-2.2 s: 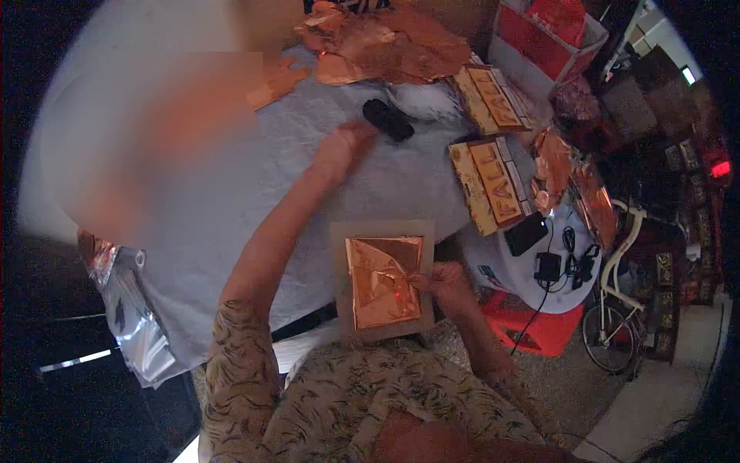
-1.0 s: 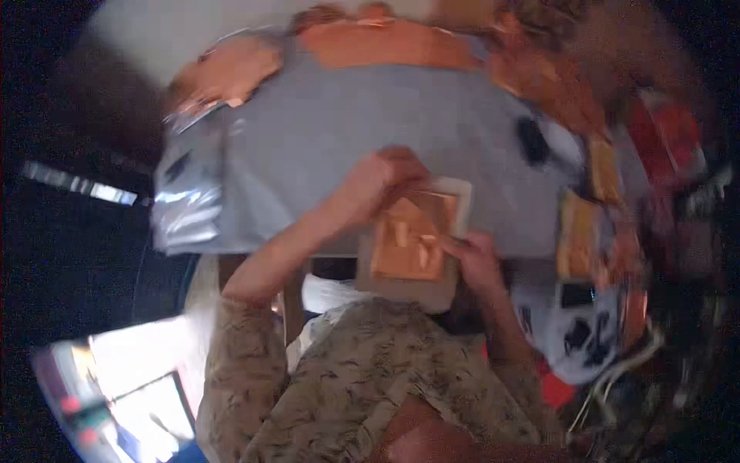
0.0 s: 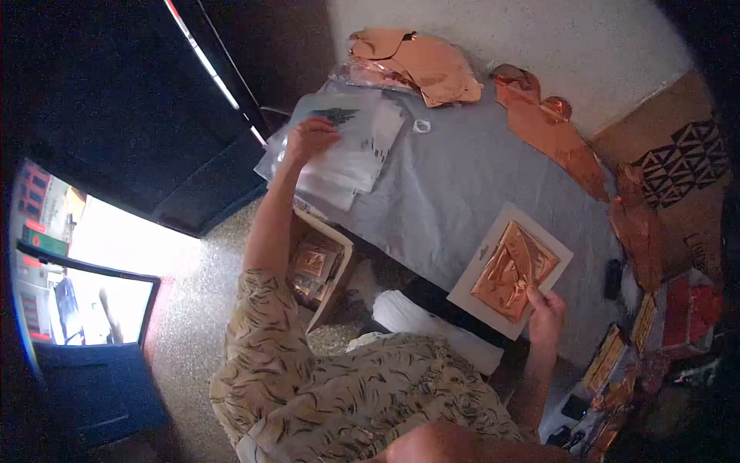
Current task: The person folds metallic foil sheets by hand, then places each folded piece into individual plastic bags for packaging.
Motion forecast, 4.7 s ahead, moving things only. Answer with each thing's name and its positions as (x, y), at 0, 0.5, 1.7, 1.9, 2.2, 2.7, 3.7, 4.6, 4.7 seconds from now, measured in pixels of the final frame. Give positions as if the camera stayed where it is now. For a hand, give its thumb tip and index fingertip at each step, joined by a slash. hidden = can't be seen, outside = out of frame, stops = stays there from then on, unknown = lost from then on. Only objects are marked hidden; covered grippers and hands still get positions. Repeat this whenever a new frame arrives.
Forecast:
folded copper foil on backing card: (513, 271) (519, 269) (550, 274) (532, 276) (523, 279) (524, 272) (536, 259) stops
clear plastic bag with printed warning: (335, 139) (341, 136) (504, 203) (491, 202) (490, 202) (487, 199) (494, 215) stops
left hand: (337, 140)/(335, 126) (336, 127)/(332, 122) (495, 247)/(490, 234) (491, 232)/(484, 215) (488, 229)/(482, 217) (478, 232)/(480, 223) (501, 258)/(493, 255) (507, 261)/(494, 255) (509, 258)/(495, 254)
right hand: (532, 291)/(531, 283) (537, 290)/(534, 279) (562, 294)/(559, 287) (547, 293)/(544, 287) (541, 292)/(536, 289) (541, 285)/(535, 287) (551, 272)/(547, 271) stops

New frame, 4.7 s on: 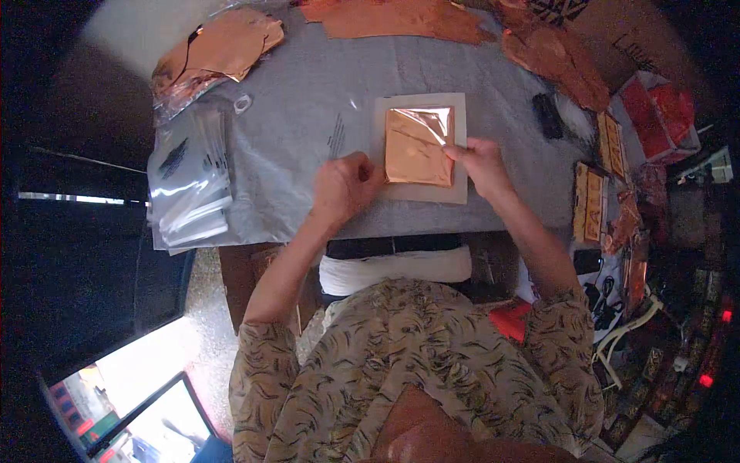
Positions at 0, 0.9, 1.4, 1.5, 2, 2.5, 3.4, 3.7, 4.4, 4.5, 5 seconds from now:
folded copper foil on backing card: (420, 147) (412, 150) (393, 143) (394, 141) (391, 143) (373, 139) (352, 131) (353, 153) (375, 140) (376, 139) (371, 145)
clear plastic bag with printed warning: (335, 139) (334, 139) (323, 133) (323, 129) (317, 136) (312, 130) (326, 121) (337, 142) (366, 137) (368, 138) (362, 145)
left hand: (381, 171)/(366, 174) (380, 174)/(370, 176) (361, 167)/(352, 165) (359, 158)/(349, 150) (384, 169)/(370, 120) (361, 154)/(343, 110) (283, 160)/(298, 127) (352, 162)/(361, 138) (293, 140)/(298, 120) (285, 141)/(287, 120) (330, 167)/(317, 122)
right hand: (445, 150)/(445, 151) (436, 154)/(435, 156) (416, 146)/(417, 149) (416, 146)/(417, 149) (413, 146)/(413, 147) (391, 142)/(392, 144) (387, 139)/(383, 137) (386, 164)/(380, 157) (405, 147)/(400, 139) (408, 144)/(403, 134) (403, 145)/(398, 142)

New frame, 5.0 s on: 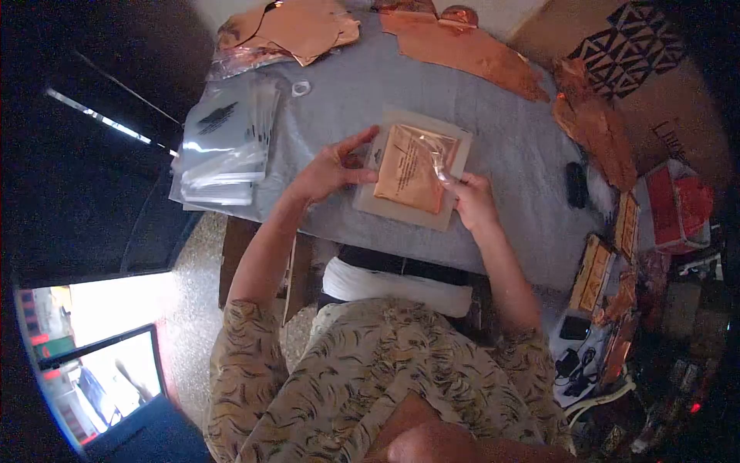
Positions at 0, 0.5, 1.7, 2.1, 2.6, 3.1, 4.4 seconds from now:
folded copper foil on backing card: (416, 169) (417, 172) (416, 173) (415, 176) (424, 178) (426, 203) (457, 240)
clear plastic bag with printed warning: (408, 167) (408, 170) (411, 173) (412, 176) (423, 180) (426, 203) (457, 240)
left hand: (377, 179)/(374, 132) (362, 200)/(370, 138) (383, 157)/(382, 122) (414, 112)/(415, 129) (370, 121)/(394, 134) (371, 148)/(398, 146) (474, 211)/(482, 203)
right hand: (444, 177)/(439, 173) (440, 177)/(439, 179) (458, 185)/(451, 180) (464, 157)/(458, 148) (481, 156)/(476, 151) (490, 176)/(486, 169) (504, 192)/(508, 197)

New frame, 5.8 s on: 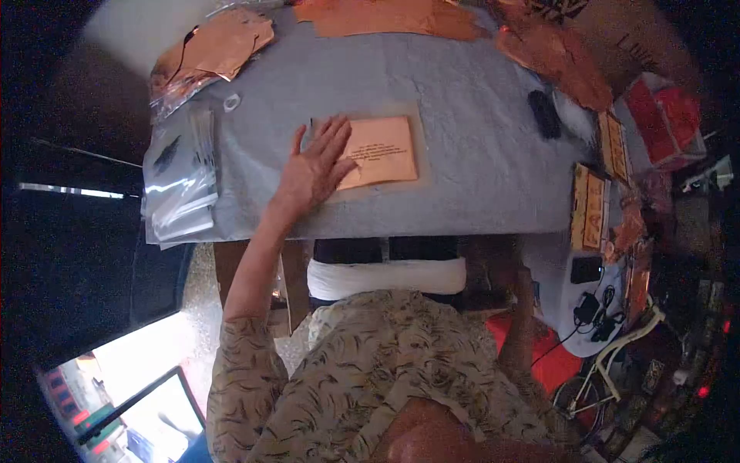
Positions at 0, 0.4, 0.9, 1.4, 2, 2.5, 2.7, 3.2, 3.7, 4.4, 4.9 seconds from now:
left hand: (349, 163)/(346, 126) (352, 168)/(346, 129) (356, 166)/(354, 128) (431, 236)/(443, 226) (516, 276)/(514, 269) (505, 234)/(504, 230) (507, 244)/(506, 236) (518, 287)/(523, 282) (435, 270)/(439, 260) (369, 215)/(382, 210) (345, 234)/(353, 225)
right hand: (508, 278)/(514, 273) (515, 286)/(523, 283) (534, 255)/(534, 252) (542, 248)/(532, 237) (545, 268)/(537, 254) (539, 313)/(545, 306) (536, 313)/(536, 307) (552, 289)/(553, 282) (435, 195)/(426, 168) (467, 267)/(462, 257) (502, 250)/(501, 240)

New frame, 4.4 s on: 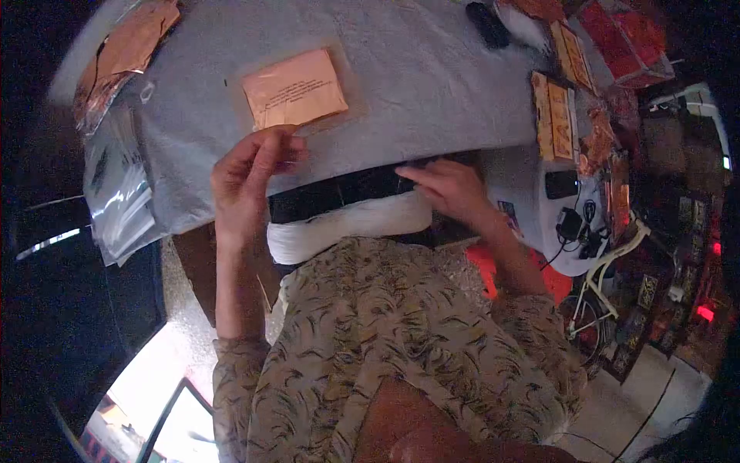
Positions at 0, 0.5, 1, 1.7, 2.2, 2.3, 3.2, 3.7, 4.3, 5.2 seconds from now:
folded copper foil on backing card: (294, 91) (294, 91) (294, 91) (294, 91) (294, 91) (294, 91) (278, 97) stops
clear plastic bag with printed warning: (294, 91) (294, 91) (294, 91) (294, 91) (294, 91) (294, 91) (273, 97) (273, 101) (275, 102) (280, 98)
left hand: (272, 139)/(290, 131) (253, 171)/(266, 160) (251, 182)/(252, 168) (274, 111)/(260, 72) (257, 104)/(245, 71) (217, 94)/(204, 73) (206, 72)/(212, 72) (208, 73)/(215, 73) (266, 115)/(254, 78) (231, 72)/(223, 66)
right hand: (422, 187)/(414, 175) (464, 166)/(460, 157) (473, 204)/(474, 197) (281, 113)/(271, 65) (336, 64)/(333, 27) (340, 58)/(334, 23) (242, 65)/(236, 67) (238, 60)/(222, 58) (276, 117)/(264, 75) (312, 41)/(296, 18)

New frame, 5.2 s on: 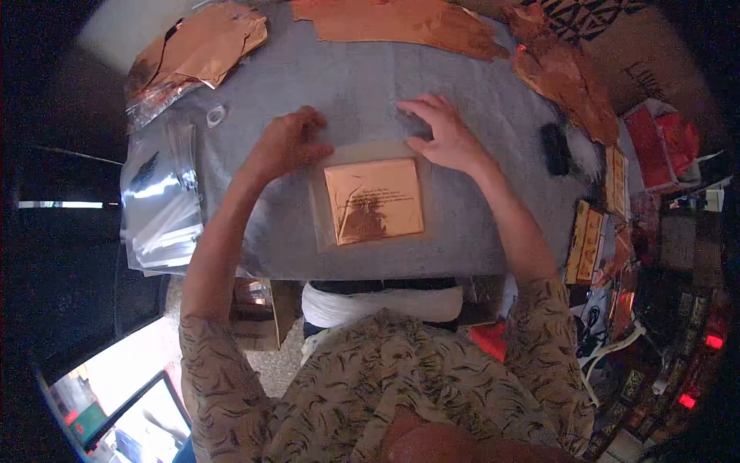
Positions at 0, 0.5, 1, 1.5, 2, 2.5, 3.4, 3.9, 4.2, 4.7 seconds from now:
folded copper foil on backing card: (375, 200) (374, 200) (375, 204) (367, 212) (367, 212) (380, 226) (242, 325) (258, 313) (251, 298) (251, 298)
clear plastic bag with printed warning: (375, 198) (374, 198) (374, 203) (367, 212) (367, 212) (381, 226) (240, 327) (258, 313) (251, 298) (251, 298)
left hand: (326, 146)/(318, 132) (321, 153)/(321, 145) (309, 184)/(324, 160) (307, 187)/(324, 160) (327, 163)/(329, 144) (403, 171)/(383, 155) (216, 354)/(223, 351) (248, 325)/(254, 326) (249, 326)/(253, 324) (167, 328)/(161, 320)
right hand: (413, 140)/(403, 107) (412, 145)/(409, 138) (427, 162)/(411, 147) (349, 193)/(361, 151) (440, 176)/(450, 143) (425, 164)/(418, 158) (282, 344)/(272, 333) (308, 361)/(293, 351) (283, 447)/(271, 449) outside

